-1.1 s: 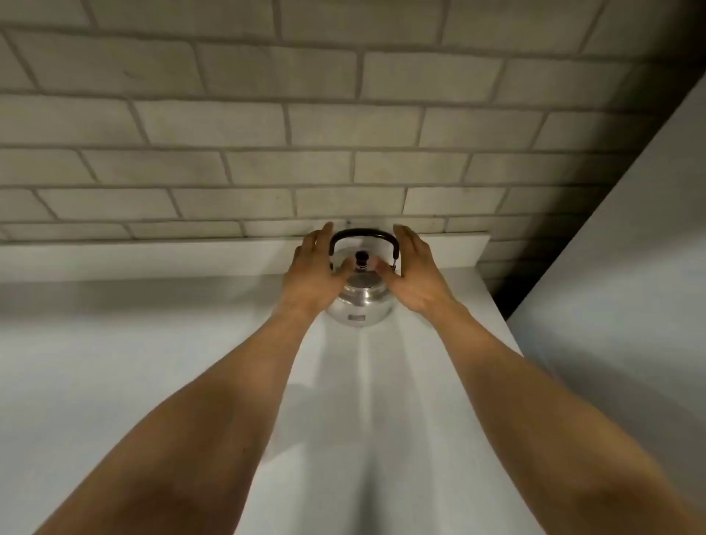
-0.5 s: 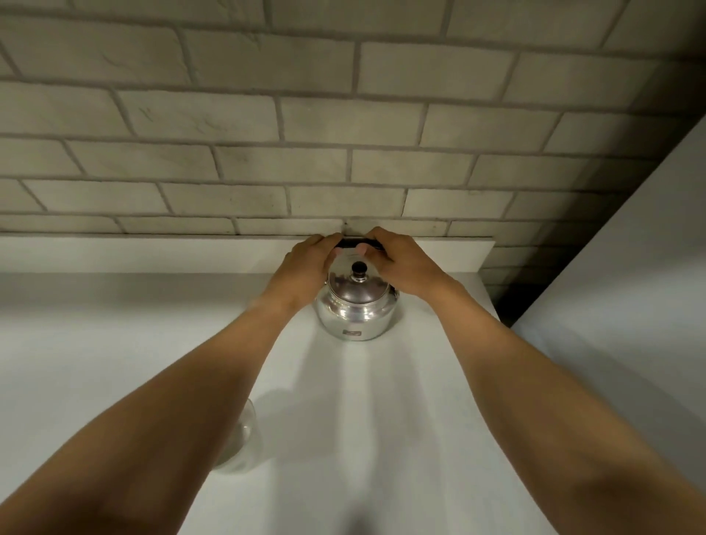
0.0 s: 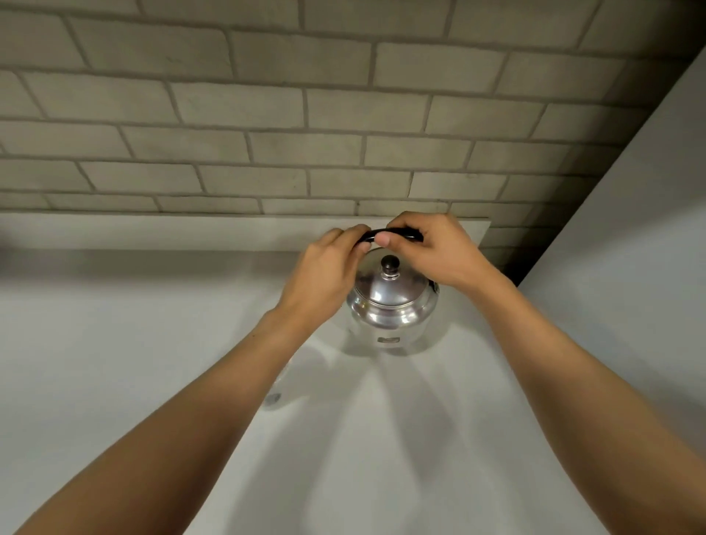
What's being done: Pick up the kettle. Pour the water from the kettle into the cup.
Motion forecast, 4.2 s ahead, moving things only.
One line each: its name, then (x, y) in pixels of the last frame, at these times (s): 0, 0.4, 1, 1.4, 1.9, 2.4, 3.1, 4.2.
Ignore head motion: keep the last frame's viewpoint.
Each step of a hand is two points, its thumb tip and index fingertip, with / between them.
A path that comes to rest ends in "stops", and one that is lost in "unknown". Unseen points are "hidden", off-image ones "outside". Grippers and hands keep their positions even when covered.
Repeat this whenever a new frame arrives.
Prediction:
silver metal kettle with black handle: (390, 300) (391, 350) (377, 360) (376, 356) (376, 349) (380, 347) (386, 350) (376, 344)
left hand: (362, 242)/(369, 228) (379, 377)/(374, 340) (362, 379)/(354, 338) (348, 377)/(339, 338) (348, 370)/(333, 332) (351, 368)/(339, 330) (351, 374)/(340, 333) (340, 372)/(329, 331)
right hand: (379, 231)/(384, 240) (375, 279)/(383, 285) (317, 295)/(329, 288) (273, 301)/(298, 293) (253, 305)/(286, 296) (250, 302)/(283, 289) (253, 307)/(288, 294) (242, 306)/(282, 292)

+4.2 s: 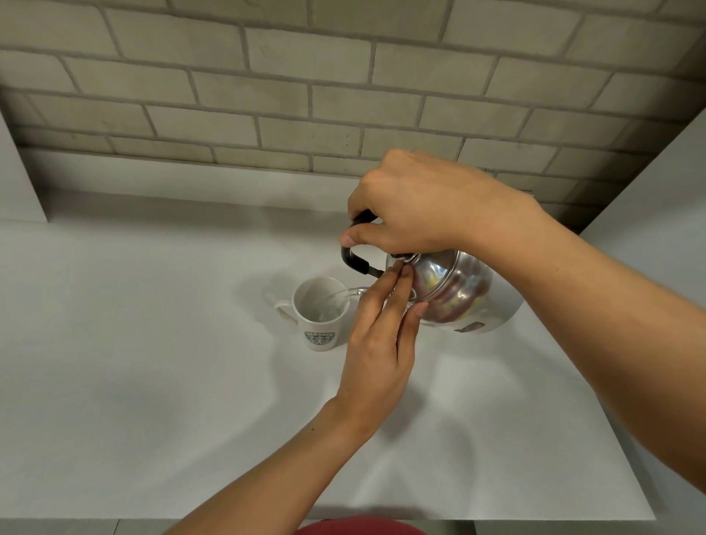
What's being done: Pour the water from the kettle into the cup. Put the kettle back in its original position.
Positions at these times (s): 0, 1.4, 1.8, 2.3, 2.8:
silver metal kettle with black handle: (451, 279) (430, 296) (440, 294) (424, 256) (394, 219)
left hand: (414, 303)/(403, 268) (409, 312)/(407, 283) (413, 233)/(413, 196) (405, 203)/(415, 180) (373, 180)/(388, 164)
right hand: (337, 233)/(366, 227) (397, 222)/(401, 219) (439, 221)/(439, 220) (454, 205)/(441, 194) (431, 187)/(424, 180)

